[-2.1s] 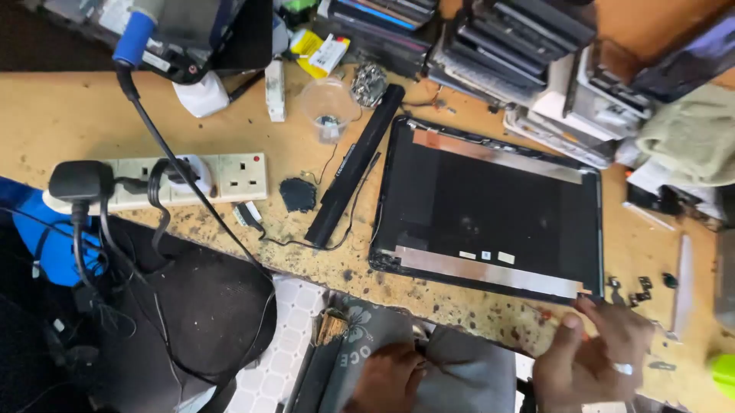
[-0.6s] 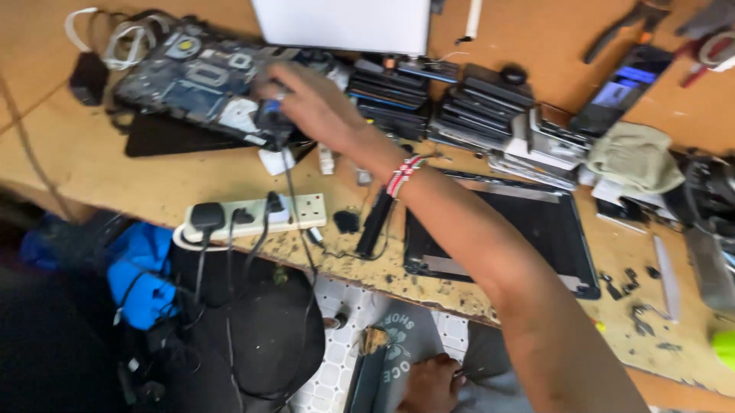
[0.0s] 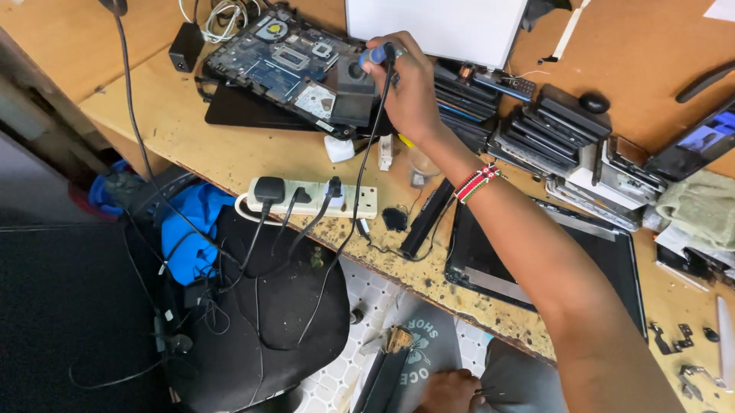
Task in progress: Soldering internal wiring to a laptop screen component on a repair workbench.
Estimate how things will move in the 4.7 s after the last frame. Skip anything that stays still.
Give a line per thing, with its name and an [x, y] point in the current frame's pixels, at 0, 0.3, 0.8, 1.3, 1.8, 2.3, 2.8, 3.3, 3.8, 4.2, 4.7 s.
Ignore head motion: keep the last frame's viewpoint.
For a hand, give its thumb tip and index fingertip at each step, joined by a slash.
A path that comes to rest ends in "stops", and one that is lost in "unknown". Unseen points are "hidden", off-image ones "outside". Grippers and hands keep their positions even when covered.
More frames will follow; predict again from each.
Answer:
blue and grey soldering iron: [372, 56] [360, 68] [570, 190] [648, 338] stops
metal tweezers: hidden hidden hidden hidden [493, 377] [528, 351] [526, 342] [526, 336] stops
left hand: [483, 399]/[476, 393] [484, 398]/[476, 391] [488, 402]/[481, 402] outside [508, 381]/[499, 365] [534, 356]/[534, 346] [520, 347]/[531, 339] [503, 345]/[527, 327] [493, 350]/[525, 330] [497, 343]/[526, 332] [498, 343]/[522, 331]
right hand: [366, 58]/[366, 58] [357, 73]/[358, 62] [563, 211]/[583, 190] [638, 348]/[656, 349] [642, 348]/[657, 350] [641, 349]/[657, 350] [640, 350]/[655, 349] stops

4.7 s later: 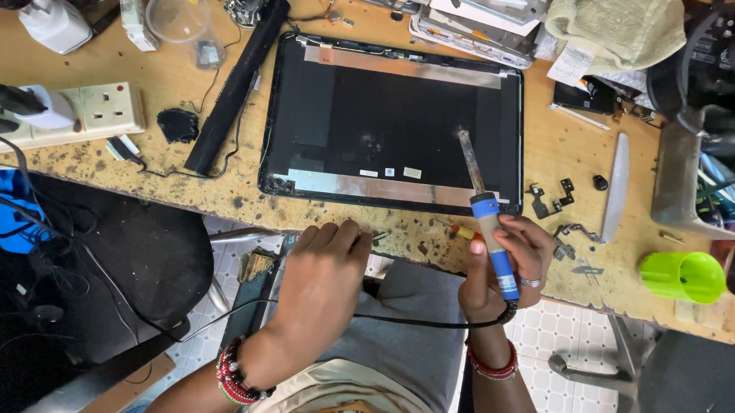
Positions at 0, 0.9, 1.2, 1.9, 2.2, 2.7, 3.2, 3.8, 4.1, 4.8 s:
blue and grey soldering iron: [489, 225] [479, 221] [427, 162] [348, 126] [360, 129] stops
metal tweezers: [369, 241] [245, 226] [251, 209] [241, 195] [244, 199] [260, 214] [272, 229] [276, 229] [268, 229] [233, 202]
left hand: [333, 260]/[363, 239] [246, 227]/[250, 210] [245, 214]/[250, 196] [238, 201]/[239, 189] [241, 204]/[242, 192] [258, 221]/[260, 210] [273, 236]/[274, 226] [274, 234]/[279, 227] [267, 231]/[268, 221] [231, 212]/[230, 198]
right hand: [480, 240]/[496, 232] [477, 241]/[502, 231] [432, 181]/[455, 158] [349, 135]/[370, 115] [366, 134]/[384, 116] [364, 132]/[381, 112] [367, 134]/[384, 113] stops

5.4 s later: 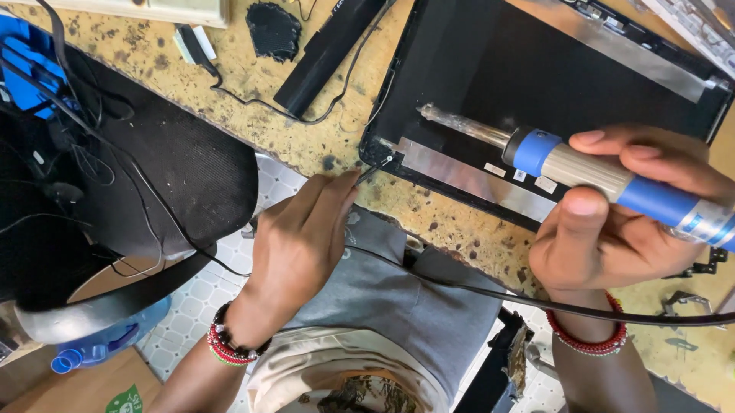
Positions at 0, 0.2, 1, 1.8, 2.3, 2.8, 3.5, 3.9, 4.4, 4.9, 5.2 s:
blue and grey soldering iron: [572, 166] [562, 170] [546, 179] [535, 174] [533, 177] [524, 185] [521, 184] [515, 181] [508, 177] [498, 186] [496, 183]
left hand: [354, 193]/[357, 175] [354, 193]/[360, 179] [333, 183]/[361, 177] [342, 179]/[358, 174] [341, 179]/[360, 172] [344, 178]/[359, 174] [340, 178]/[358, 172] [341, 180]/[358, 172] [336, 183]/[358, 173] [346, 184]/[354, 176] [347, 182]/[355, 176]
right hand: [582, 186]/[640, 158] [576, 185]/[633, 157] [563, 192]/[605, 156] [552, 184]/[584, 147] [552, 184]/[583, 150] [541, 197]/[571, 164] [536, 189]/[566, 167] [524, 185]/[559, 159] [510, 174]/[553, 149] [497, 187]/[536, 167] [502, 185]/[537, 159]

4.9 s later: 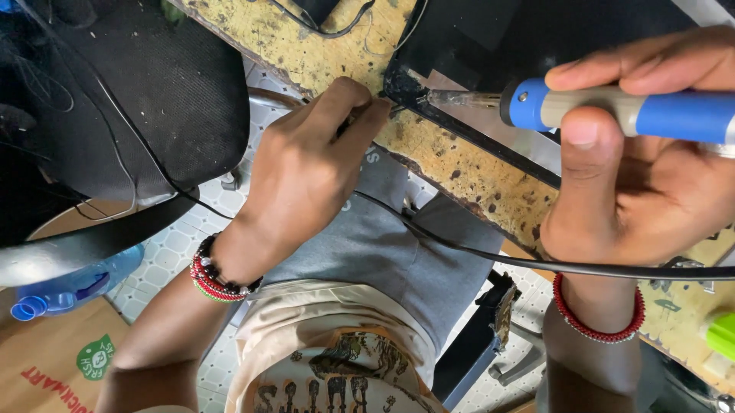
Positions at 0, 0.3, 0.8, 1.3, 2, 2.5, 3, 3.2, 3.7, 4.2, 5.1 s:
blue and grey soldering iron: [577, 109] [575, 104] [575, 106] [577, 110] [581, 78] [582, 85] [590, 83] [592, 83] [611, 89] [608, 100] [589, 59]
left hand: [364, 115]/[374, 104] [366, 112]/[375, 105] [368, 112]/[377, 105] [374, 114]/[379, 109] [373, 112]/[377, 111] [369, 113]/[381, 110] [371, 113]/[382, 111] [362, 110]/[384, 111] [363, 120]/[387, 108] [362, 130]/[389, 118] [377, 136]/[388, 125]
right hand: [585, 106]/[627, 87] [593, 102]/[632, 75] [591, 106]/[628, 80] [590, 112]/[627, 83] [614, 85]/[632, 49] [595, 98]/[622, 44] [605, 84]/[641, 44] [605, 85]/[646, 41] [605, 89]/[638, 53] [610, 100]/[608, 65] [581, 50]/[588, 9]

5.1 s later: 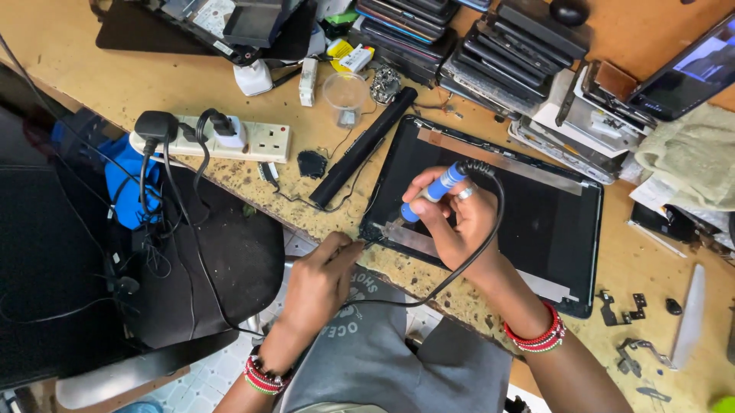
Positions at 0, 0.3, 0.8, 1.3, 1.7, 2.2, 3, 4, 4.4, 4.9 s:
metal tweezers: [364, 245] [363, 247] [365, 244] [365, 244] [365, 245] [363, 246] [360, 246] [337, 240] [355, 232] [355, 234]
left hand: [354, 253]/[362, 248] [354, 252]/[361, 249] [355, 252]/[362, 249] [355, 249]/[363, 248] [355, 251]/[362, 248] [355, 251]/[362, 248] [353, 253]/[360, 250] [346, 249]/[336, 238] [360, 242]/[345, 229] [361, 242]/[346, 233]
right hand: [414, 198]/[417, 185] [425, 195]/[425, 184] [427, 195]/[427, 183] [425, 199]/[425, 186] [427, 200]/[427, 187] [426, 199]/[425, 189] [425, 201]/[425, 192] [430, 203]/[430, 192] [433, 199]/[434, 190] [435, 199]/[436, 189]

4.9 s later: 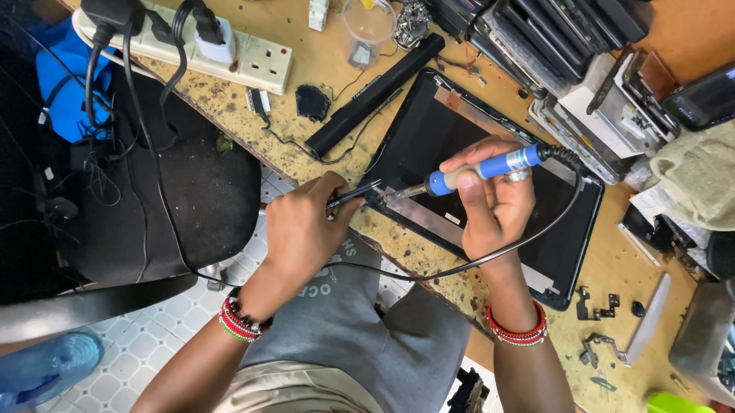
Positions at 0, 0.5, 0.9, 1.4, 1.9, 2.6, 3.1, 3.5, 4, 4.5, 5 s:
metal tweezers: [351, 195] [355, 229] [362, 225] [371, 231] [355, 148] [342, 179] [347, 217] [352, 210] stops
left hand: [356, 204]/[341, 192] [370, 228]/[373, 219] [367, 230]/[372, 220] [380, 233]/[383, 223] [360, 161]/[358, 152] [338, 184]/[343, 174] [344, 222]/[351, 216] [345, 213]/[353, 208] stops

